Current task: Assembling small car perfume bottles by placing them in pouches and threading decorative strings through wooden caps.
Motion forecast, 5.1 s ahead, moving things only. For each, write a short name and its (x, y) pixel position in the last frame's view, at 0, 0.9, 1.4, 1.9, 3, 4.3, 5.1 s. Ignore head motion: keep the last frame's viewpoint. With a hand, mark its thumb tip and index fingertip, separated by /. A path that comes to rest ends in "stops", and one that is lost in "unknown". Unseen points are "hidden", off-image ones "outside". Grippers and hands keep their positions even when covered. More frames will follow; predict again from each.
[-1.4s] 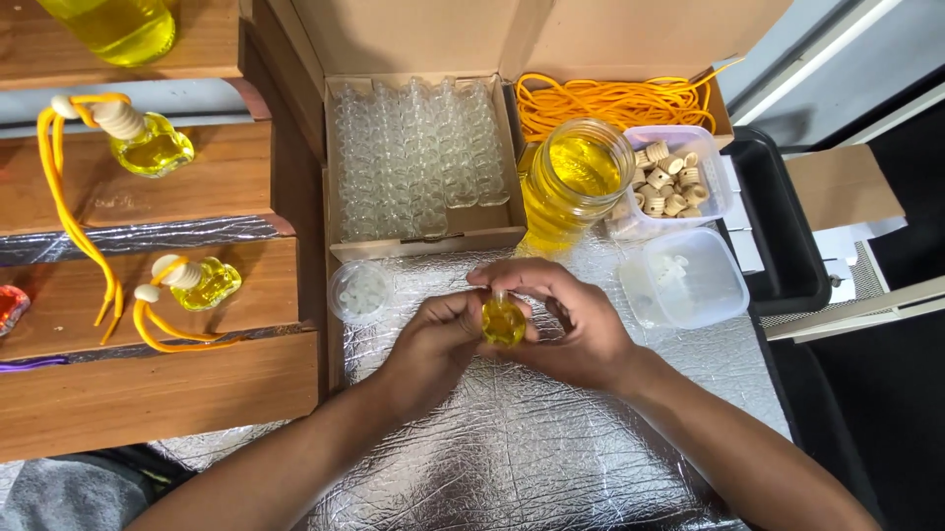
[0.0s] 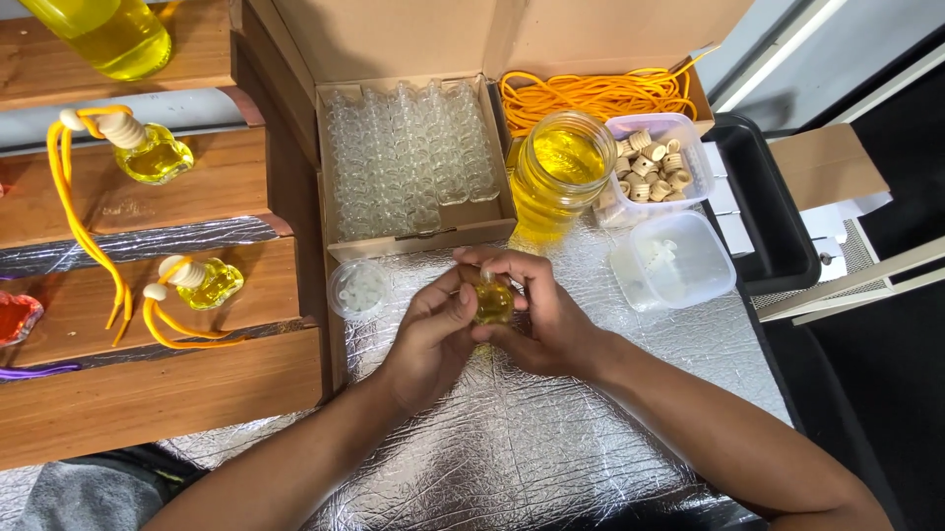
small glass bottle of yellow perfume: (493, 299) (482, 259) (474, 263) (474, 278) (476, 282) (509, 309) (499, 342)
dark grey folded cloth: (106, 490) (106, 490) (106, 490) (106, 490) (323, 516) (511, 359) (501, 372)
left hand: (474, 279)/(503, 278) (475, 286)/(469, 242) (476, 291)/(462, 247) (543, 383)/(569, 374) outside (466, 338)/(453, 291) (459, 333)/(473, 314)
right hand: (463, 332)/(483, 266) (484, 266)/(479, 239) (485, 267)/(470, 243) (485, 274)/(469, 256) (489, 285)/(470, 259) (522, 317)/(520, 292) (501, 342)/(486, 334)

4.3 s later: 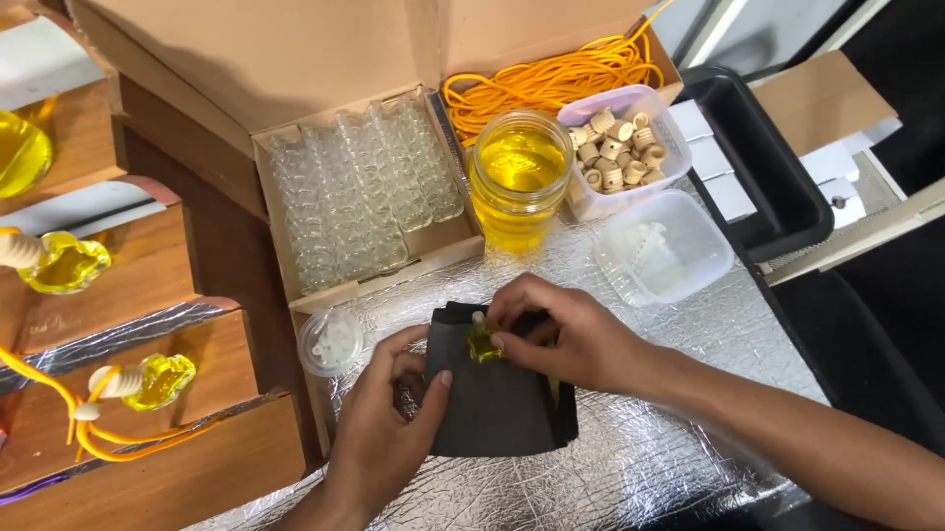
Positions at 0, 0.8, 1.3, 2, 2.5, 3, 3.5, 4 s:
small glass bottle of yellow perfume: (483, 342) (475, 383) (467, 381) (466, 385) (470, 387) (457, 378) (469, 374) (470, 365)
dark grey folded cloth: (499, 391) (486, 411) (486, 413) (484, 416) (480, 421) (475, 412) (476, 413) (472, 405)
left hand: (446, 377)/(427, 328) (435, 377)/(448, 352) (456, 388)/(449, 379) (439, 375)/(448, 362) (453, 386)/(451, 382) (438, 376)/(426, 387) (451, 389)/(443, 387) (430, 374)/(447, 346)
right hand: (499, 347)/(491, 322) (477, 382)/(460, 377) (470, 385)/(473, 369) (471, 383)/(470, 374) (466, 419)/(460, 384) (465, 409)/(461, 359) (479, 383)/(473, 355) (478, 379)/(488, 352)

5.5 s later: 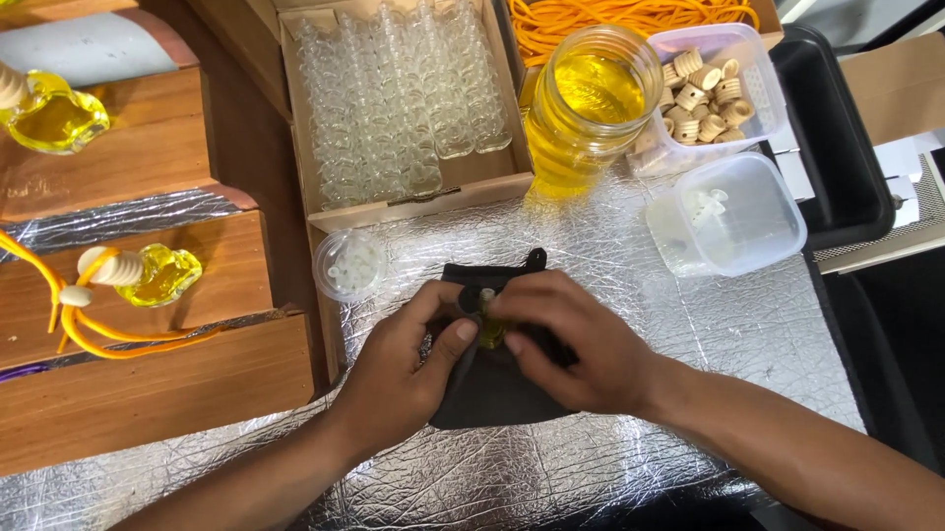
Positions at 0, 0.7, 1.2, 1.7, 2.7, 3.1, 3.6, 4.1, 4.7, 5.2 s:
small glass bottle of yellow perfume: (492, 324) (490, 350) hidden hidden (510, 337) (508, 334) (505, 332) (503, 329) (498, 323) (516, 229)
left hand: (472, 325)/(480, 310) (450, 310)/(480, 311) (501, 362)/(501, 323) (488, 334)/(501, 336) (492, 323)/(495, 317) (506, 367)/(512, 317) (504, 361)/(503, 333) (501, 362)/(492, 324) (473, 324)/(499, 301) (510, 416)/(513, 322)
right hand: (514, 341)/(494, 307) (508, 344)/(501, 329) (517, 332)/(512, 325) (511, 325)/(505, 312) (521, 308)/(513, 300) (511, 322)/(528, 320) (510, 323)/(521, 324) (508, 322)/(494, 302) (517, 313)/(513, 302) (538, 228)/(538, 215)

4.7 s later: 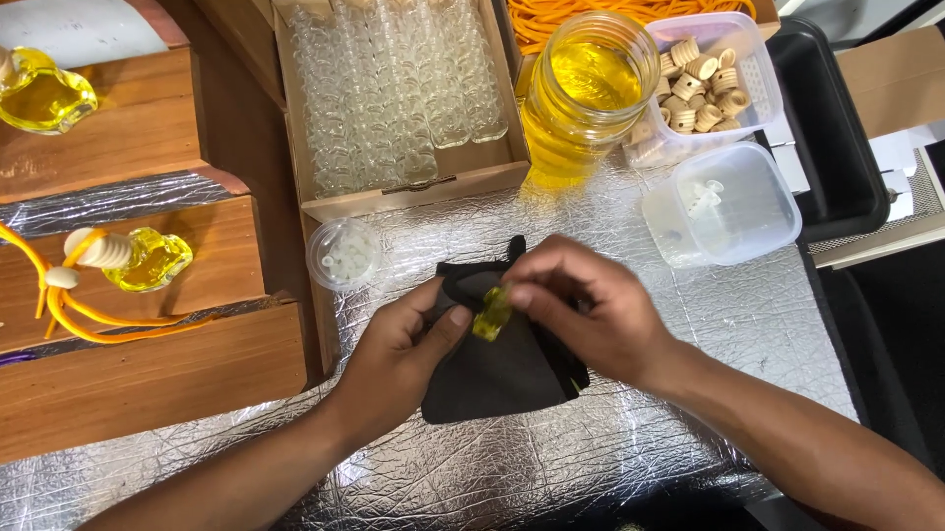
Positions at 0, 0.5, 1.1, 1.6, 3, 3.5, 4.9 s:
small glass bottle of yellow perfume: (493, 313) (512, 218) (483, 233) (491, 228) stops
dark grey folded cloth: (499, 351) (507, 343) (506, 349) (514, 348) (520, 456) outside hidden
left hand: (468, 312)/(495, 289) (504, 403)/(508, 311) (464, 355)/(491, 361) (463, 315)/(469, 288) (512, 481)/(560, 438) outside (571, 310)/(591, 323)
right hand: (513, 301)/(509, 290) (534, 215)/(534, 202) (494, 238)/(493, 224) (491, 272)/(550, 293) (528, 207)/(542, 224) (532, 211)/(538, 222) (668, 88)/(673, 62)

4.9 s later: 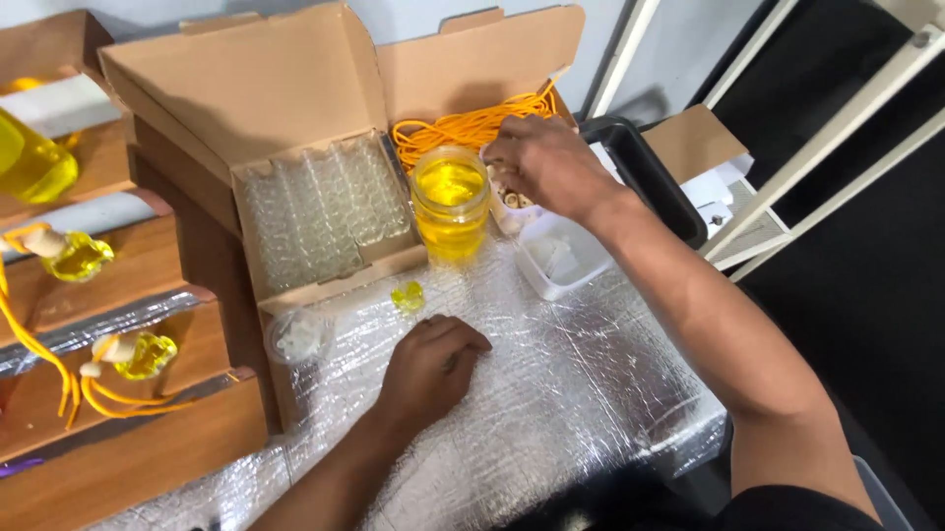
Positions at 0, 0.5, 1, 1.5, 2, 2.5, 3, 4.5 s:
wooden bottle cap: hidden (491, 193) (452, 310) (448, 307) (444, 317) (449, 311) (451, 306) (447, 303)
left hand: (472, 342)/(488, 349) (449, 333)/(473, 328) (458, 316)/(454, 317) (441, 308)/(456, 307) (431, 309)/(451, 314) (437, 310)/(454, 308) (444, 305)/(449, 306) (430, 296)/(442, 299)
right hand: (500, 182)/(497, 167) (498, 209)/(487, 196) (457, 327)/(450, 303) (444, 310)/(438, 302) (443, 320)/(437, 304) (444, 313)/(439, 298) (440, 303)/(441, 297) (441, 314)/(441, 292)

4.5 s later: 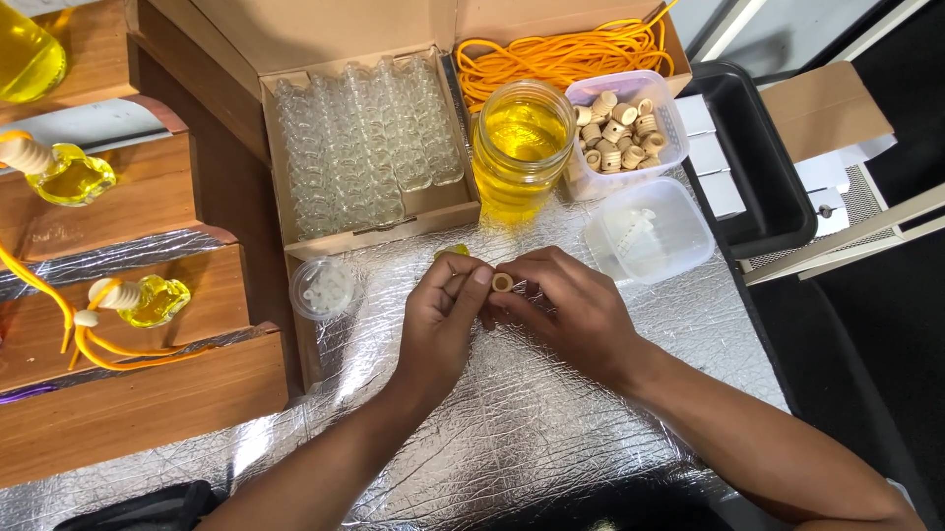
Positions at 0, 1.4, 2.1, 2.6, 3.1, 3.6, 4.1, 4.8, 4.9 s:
wooden bottle cap: (502, 282) (505, 281) (512, 292) (510, 289) (509, 293) (503, 290) (500, 300) (456, 329) (451, 324)
orange string: hidden hidden hidden (636, 64) (573, 238) (537, 259) (533, 249) (555, 255) (539, 246)
left hand: (483, 271)/(495, 274) (503, 286)/(519, 269) (508, 290)/(522, 284) (503, 288)/(521, 276) (503, 292)/(520, 284) (491, 281)/(514, 278) (491, 286)/(512, 295) (450, 319)/(466, 326) (440, 312)/(457, 322)
right hand: (494, 294)/(497, 269) (601, 234)/(599, 255) (546, 79)/(563, 84) (611, 48)/(593, 52) (588, 349)/(600, 354) (533, 341)/(531, 338) (503, 389)/(508, 384) (489, 353)/(504, 361) (484, 341)/(490, 337)

